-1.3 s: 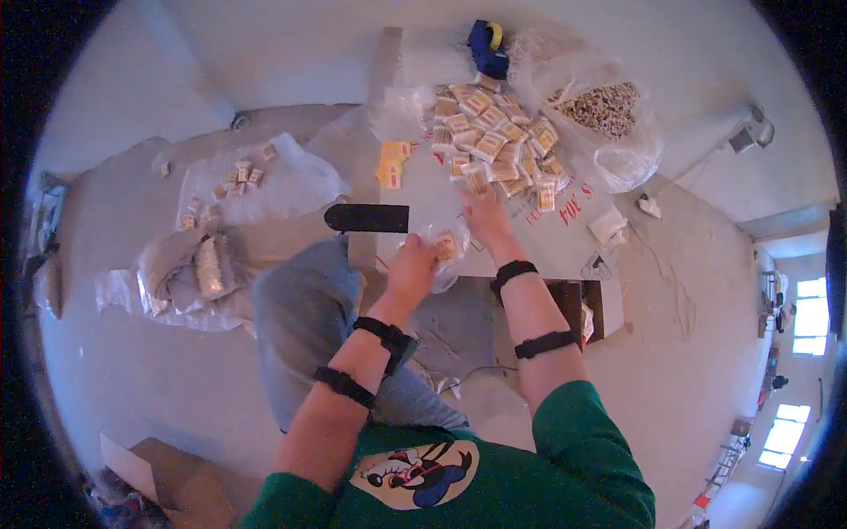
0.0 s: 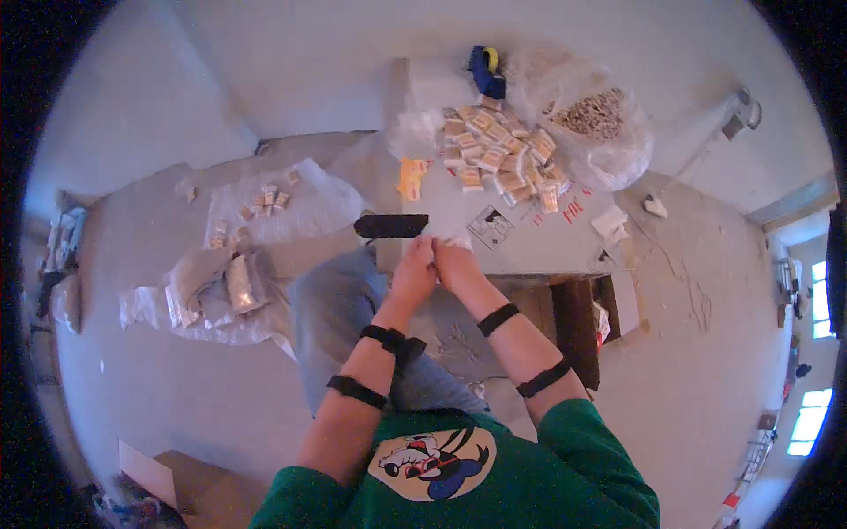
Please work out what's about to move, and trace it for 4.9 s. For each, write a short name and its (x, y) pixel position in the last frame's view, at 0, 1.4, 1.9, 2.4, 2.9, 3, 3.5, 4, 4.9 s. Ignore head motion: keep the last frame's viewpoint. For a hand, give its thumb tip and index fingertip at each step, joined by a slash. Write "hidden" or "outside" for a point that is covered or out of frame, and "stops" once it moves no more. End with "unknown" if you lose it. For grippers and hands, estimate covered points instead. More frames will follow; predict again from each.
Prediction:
clear plastic bag: (447, 249) (457, 263) (453, 258) (458, 255) (459, 255) (456, 259) (460, 263) (457, 256) (456, 249)
cotton swab packet: (508, 181) (496, 207) (458, 249) (462, 254) hidden hidden hidden hidden hidden
cotton swab packet: hidden hidden (527, 209) (527, 209) (527, 209) (527, 209) (520, 215) (467, 247) hidden
left hand: (428, 261)/(429, 236) (446, 279)/(444, 257) (446, 276)/(442, 247) (457, 272)/(457, 248) (453, 260)/(452, 242) (454, 266)/(452, 245) (451, 272)/(457, 252) (437, 271)/(443, 242) (430, 259)/(437, 230)
right hand: (438, 258)/(440, 251) (504, 205)/(504, 203) (472, 247)/(472, 243) (469, 247)/(478, 244) (465, 249)/(472, 252) (470, 243)/(474, 244) (523, 228)/(515, 211) (472, 249)/(478, 238) (436, 265)/(440, 256)

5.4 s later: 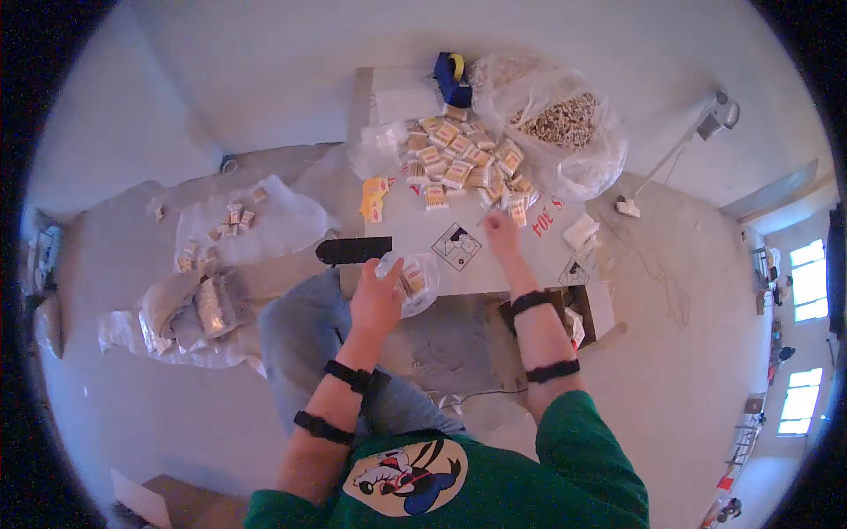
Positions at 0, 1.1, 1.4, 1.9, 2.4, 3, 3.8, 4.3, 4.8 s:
cotton swab packet: (516, 212) (393, 281) (405, 278) (411, 273) (412, 276) hidden hidden hidden hidden
cotton swab packet: (435, 197) (435, 197) (435, 197) (435, 197) (435, 197) (446, 217) (391, 292) hidden hidden
left hand: (386, 292)/(392, 263) (382, 274)/(378, 265) (387, 279)/(376, 260) (409, 279)/(387, 258) (410, 279)/(389, 257) (401, 292)/(380, 272) (377, 283)/(370, 268) (383, 281)/(377, 267) (397, 284)/(384, 271)
right hand: (474, 225)/(475, 220) (401, 292)/(411, 276) (409, 282)/(422, 265) (422, 267)/(432, 268) (430, 234)/(431, 234) (443, 230)/(442, 221) (394, 293)/(396, 277) (395, 293)/(398, 292) (449, 196)/(449, 190)

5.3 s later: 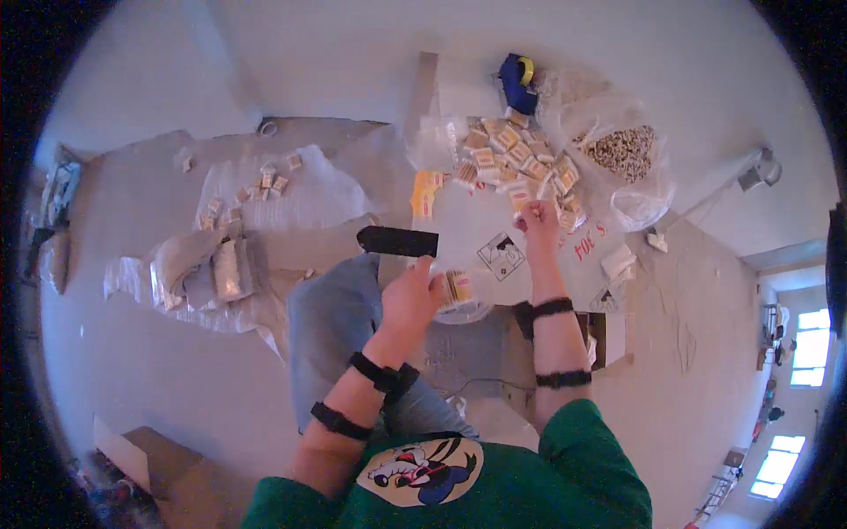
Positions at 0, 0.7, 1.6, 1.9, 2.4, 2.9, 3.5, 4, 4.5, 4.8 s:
clear plastic bag: (459, 294) (451, 283) (437, 286) (465, 295) (452, 297) (462, 289) (454, 295) (459, 290) (463, 310) (467, 306)
cotton swab packet: (521, 200) (459, 275) hidden hidden hidden hidden hidden hidden hidden hidden
cotton swab packet: hidden hidden hidden hidden (556, 237) (466, 294) hidden hidden hidden hidden
cotton swab packet: (466, 175) (466, 175) (466, 175) (466, 175) (466, 175) (466, 175) (466, 175) (466, 175) (467, 175) (478, 188)
left hand: (439, 280)/(428, 262) (460, 299)/(462, 284) (448, 293)/(450, 286) (454, 307)/(458, 291) (437, 317)/(412, 283) (441, 290)/(427, 270) (427, 283)/(420, 280) (433, 282)/(420, 271) (439, 304)/(426, 282) (445, 302)/(434, 281)
right hand: (523, 209)/(526, 206) (471, 284)/(484, 281) (462, 274)/(468, 275) (560, 237)/(567, 223) (559, 235)/(563, 221) (476, 294)/(476, 276) (438, 301)/(443, 287) (438, 306)/(437, 297) (461, 201)/(452, 178) (467, 215)/(464, 198)

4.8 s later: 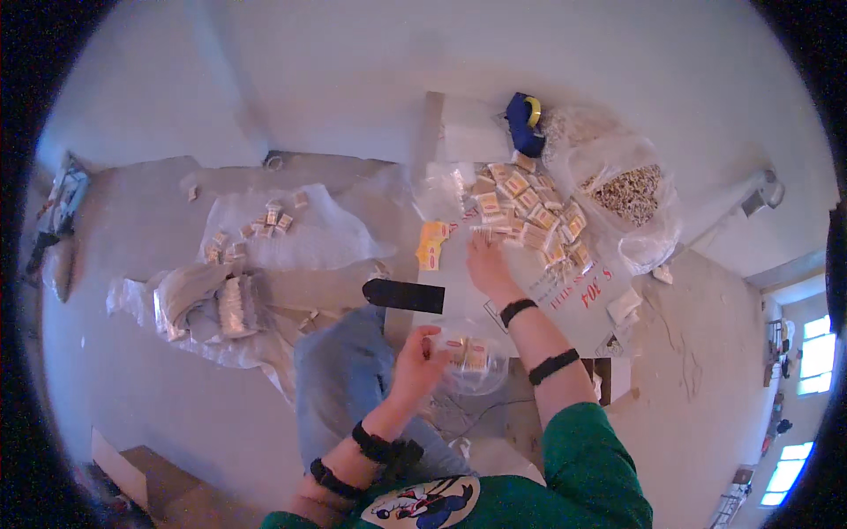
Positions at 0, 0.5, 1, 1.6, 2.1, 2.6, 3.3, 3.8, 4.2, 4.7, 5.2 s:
clear plastic bag: (471, 360) (464, 347) (459, 351) (457, 331) (451, 337) (452, 332) (463, 345) (455, 344) (455, 343) (449, 336) (471, 355)
cotton swab packet: (482, 235) (530, 306) (466, 359) hidden hidden hidden hidden hidden hidden hidden hidden
cotton swab packet: (533, 237) (533, 237) (533, 237) (533, 237) (533, 237) (533, 237) (519, 270) (451, 342) hidden hidden hidden
left hand: (449, 356)/(438, 335) (448, 330)/(431, 305) (449, 347)/(456, 331) (470, 344)/(474, 327) (465, 345)/(470, 329) (459, 347)/(467, 330) (442, 346)/(428, 323) (439, 323)/(431, 315) (444, 336)/(430, 321) (433, 324)/(425, 318) (443, 360)/(429, 328)
right hand: (471, 263)/(468, 246) (538, 309)/(543, 297) (476, 342)/(473, 325) (489, 318)/(498, 310) (478, 326)/(486, 321) (526, 259)/(524, 261) (533, 279)/(543, 264) (452, 340)/(462, 328) (455, 350)/(460, 333) (453, 339)/(455, 329) (553, 270)/(547, 249)

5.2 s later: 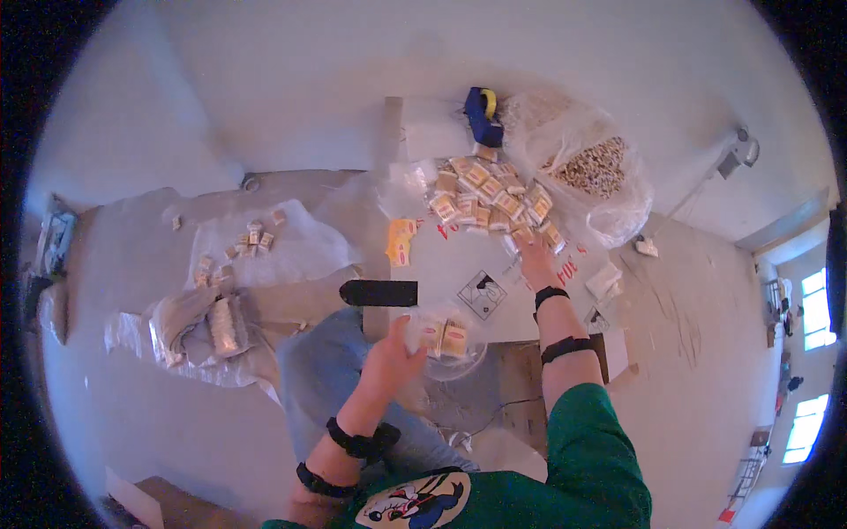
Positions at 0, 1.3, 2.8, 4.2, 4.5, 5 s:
clear plastic bag: (447, 343) (450, 341) (460, 350) (456, 329) (453, 330) (468, 347)
cotton swab packet: (520, 238) (452, 344) hidden hidden hidden hidden
cotton swab packet: (466, 209) (466, 209) (467, 213) (459, 323) hidden hidden
left hand: (420, 349)/(403, 320) (424, 335)/(422, 321) (438, 353)/(445, 333) (420, 337)/(425, 300) (421, 338)/(426, 306) (444, 359)/(448, 331)
right hand: (528, 253)/(519, 234) (464, 344)/(479, 317) (468, 228)/(464, 210) (433, 347)/(432, 335) (433, 347)/(431, 338) (454, 243)/(446, 229)

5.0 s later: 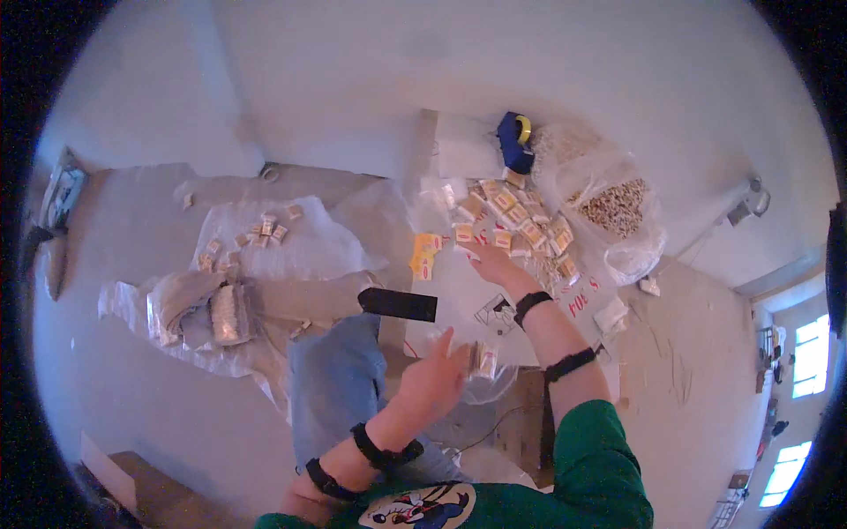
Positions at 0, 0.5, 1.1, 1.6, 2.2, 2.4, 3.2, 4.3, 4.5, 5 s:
clear plastic bag: (482, 366) (482, 368) (471, 357) (462, 360) (464, 348) (461, 345) (461, 336) (433, 326) stops
cotton swab packet: (463, 234) (478, 249) (503, 367) (453, 354) hidden hidden hidden hidden hidden hidden
left hand: (457, 376)/(463, 349) (458, 379)/(464, 353) (451, 358)/(450, 326) (445, 350)/(442, 315) (457, 372)/(465, 356) (459, 361)/(465, 345) (444, 322)/(448, 313) (407, 303)/(414, 302) (398, 312)/(397, 314) (410, 312)/(402, 318)
right hand: (471, 262)/(465, 247) (478, 266)/(475, 253) (513, 377)/(514, 356) (453, 355)/(446, 339) (487, 341)/(496, 335) (482, 336)/(489, 336) (479, 301)/(484, 288) (471, 305)/(477, 287) (481, 317)/(489, 293) (473, 314)/(477, 290)

